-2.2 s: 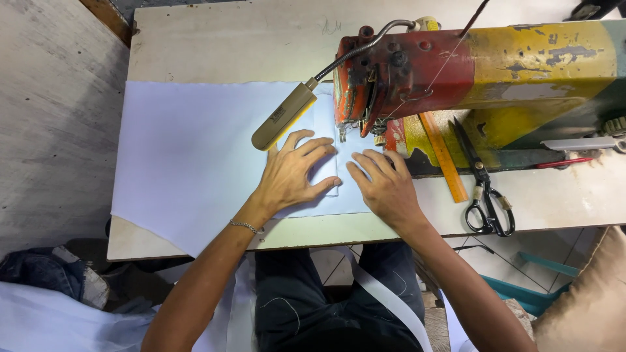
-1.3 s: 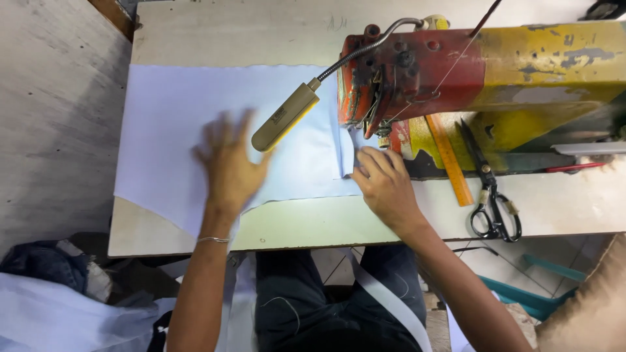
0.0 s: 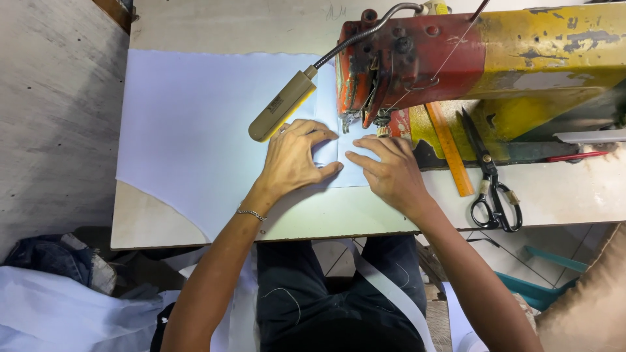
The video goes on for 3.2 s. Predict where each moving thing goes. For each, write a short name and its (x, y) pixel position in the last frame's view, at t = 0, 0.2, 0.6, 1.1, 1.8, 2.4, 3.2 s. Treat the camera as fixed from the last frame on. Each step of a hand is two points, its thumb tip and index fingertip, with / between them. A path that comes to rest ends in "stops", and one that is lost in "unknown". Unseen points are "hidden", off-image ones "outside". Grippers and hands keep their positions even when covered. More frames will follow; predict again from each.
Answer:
pale lavender fabric panel with white pocket piece: (235, 132) (235, 132) (232, 130) (231, 115) (232, 112) (230, 108) (237, 109)
left hand: (339, 166)/(338, 143) (338, 165)/(335, 144) (335, 157)/(332, 146) (337, 145)/(333, 123) (340, 148)/(334, 121) (343, 151)/(331, 120) (346, 147)/(330, 124)
right hand: (369, 162)/(348, 156) (370, 163)/(349, 156) (366, 158)/(353, 154) (359, 148)/(357, 142) (363, 152)/(353, 145) (364, 146)/(355, 142) (535, 149)/(566, 129)

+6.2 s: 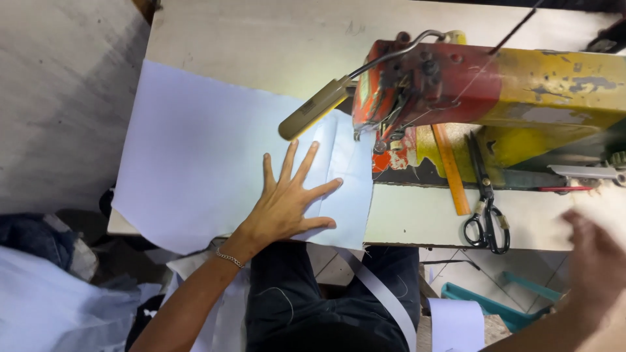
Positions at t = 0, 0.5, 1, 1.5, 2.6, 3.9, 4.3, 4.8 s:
pale lavender fabric panel with white pocket piece: (240, 161) (231, 170) (243, 169) (246, 167) (237, 170) (218, 190) (218, 190) (230, 194)
large black tailor's scissors: (485, 190) (483, 198) (391, 260) (382, 246) (404, 227) (337, 198) (337, 186) (447, 188)
left hand: (335, 226)/(341, 182) (328, 225)/(331, 191) (340, 238)/(323, 178) (341, 238)/(325, 177) (309, 203)/(305, 199) (287, 226)/(265, 198) (291, 233)/(265, 203) (232, 201)/(206, 172)

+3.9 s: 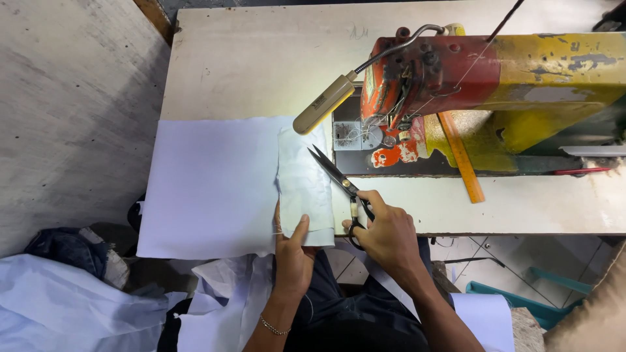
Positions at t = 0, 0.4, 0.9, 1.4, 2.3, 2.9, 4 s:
pale lavender fabric panel with white pocket piece: (240, 188) (239, 189) (251, 192) (174, 208) (293, 131) (291, 146) (291, 152)
large black tailor's scissors: (351, 190) (351, 178) (460, 173) (469, 177) stops
left hand: (305, 218)/(283, 195) (310, 226)/(283, 200) (253, 200)/(228, 174) (251, 202)/(234, 177) (297, 184)/(301, 162) (293, 237)/(295, 219) (278, 237)/(293, 247)
right hand: (346, 225)/(359, 198) (350, 212)/(356, 185) (465, 212)/(466, 196) (83, 124)/(72, 142) (316, 220)/(301, 209) (308, 229)/(297, 193) (314, 245)/(310, 209)

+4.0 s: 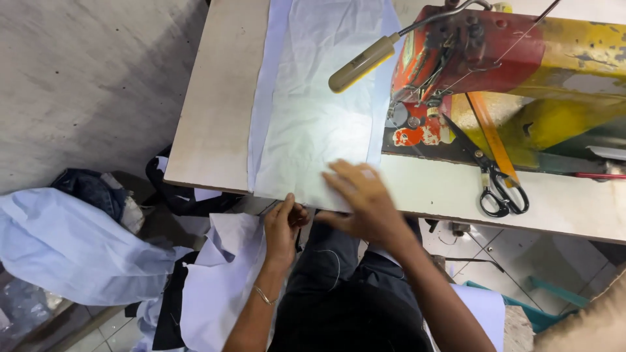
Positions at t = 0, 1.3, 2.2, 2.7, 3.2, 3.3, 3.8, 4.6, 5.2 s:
pale lavender fabric panel with white pocket piece: (318, 112) (321, 135) (317, 129) (315, 125) (321, 126) (321, 124) (321, 125) (314, 124) (305, 123)
large black tailor's scissors: (485, 163) (477, 167) (486, 182) (404, 209) (410, 198) (408, 193) (405, 196) (447, 215) (480, 171)
left hand: (292, 197)/(304, 209) (307, 232)/(306, 208) unknown
right hand: (327, 206)/(328, 170) (439, 136)/(449, 129) (430, 148)/(437, 143) (342, 203)/(349, 206) (349, 200)/(344, 199) (347, 196)/(345, 199) (344, 191)/(348, 204) (407, 176)/(396, 164) (489, 191)/(489, 173)

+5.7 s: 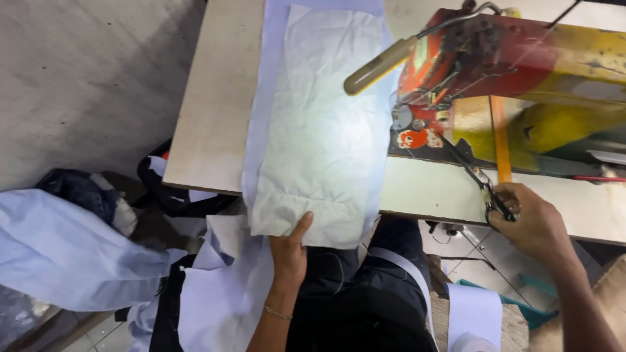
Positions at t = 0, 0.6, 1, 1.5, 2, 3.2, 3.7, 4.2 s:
pale lavender fabric panel with white pocket piece: (323, 122) (327, 127) (332, 130) (333, 127) (334, 129) (340, 131) (341, 132) (345, 139)
large black tailor's scissors: (483, 181) (379, 233) (386, 230) (392, 227) (388, 227) (382, 229) (383, 229) (393, 230)
left hand: (312, 215)/(283, 193) (321, 224)/(302, 209) (330, 225)/(308, 211) (329, 227)/(300, 201) (329, 227)/(300, 202) (335, 230)/(308, 208) (310, 238)/(296, 214) (320, 240)/(317, 207)
right hand: (491, 219)/(494, 190) (387, 271)/(390, 234) (401, 270)/(400, 232) (409, 257)/(399, 229) (403, 256)/(394, 230) (395, 254)/(384, 233) (397, 257)/(387, 232) (413, 259)/(402, 230)

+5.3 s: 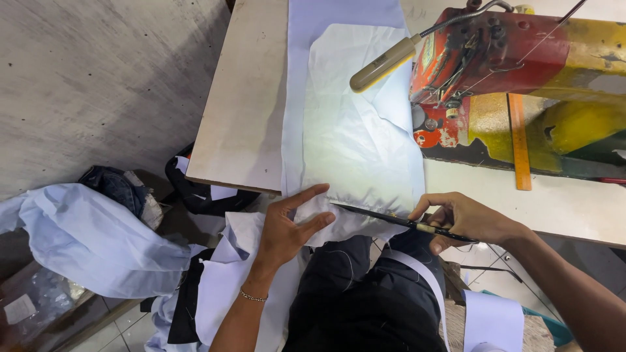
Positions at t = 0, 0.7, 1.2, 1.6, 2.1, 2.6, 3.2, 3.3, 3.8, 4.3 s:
pale lavender fabric panel with white pocket piece: (355, 127) (346, 125) (347, 124) (345, 124) (343, 125) (342, 125) (342, 126) (341, 126) (337, 131) (343, 134)
large black tailor's scissors: (407, 223) (404, 225) (393, 242) (393, 245) (390, 246) (389, 247) (386, 249) (386, 247) (401, 229) (397, 230)
left hand: (335, 214)/(327, 183) (334, 209)/(321, 172) (333, 213)/(323, 179) (332, 214)/(323, 181) (330, 215)/(321, 183) (327, 216)/(319, 184) (325, 216)/(317, 184) (323, 217)/(315, 184) (320, 227)/(315, 194) (325, 233)/(321, 200)
right hand: (429, 256)/(413, 224) (421, 262)/(410, 226) (399, 276)/(398, 249) (399, 276)/(397, 251) (398, 275)/(393, 252) (396, 279)/(392, 255) (396, 275)/(389, 256) (397, 275)/(390, 256) (424, 272)/(414, 235) (419, 274)/(408, 237)

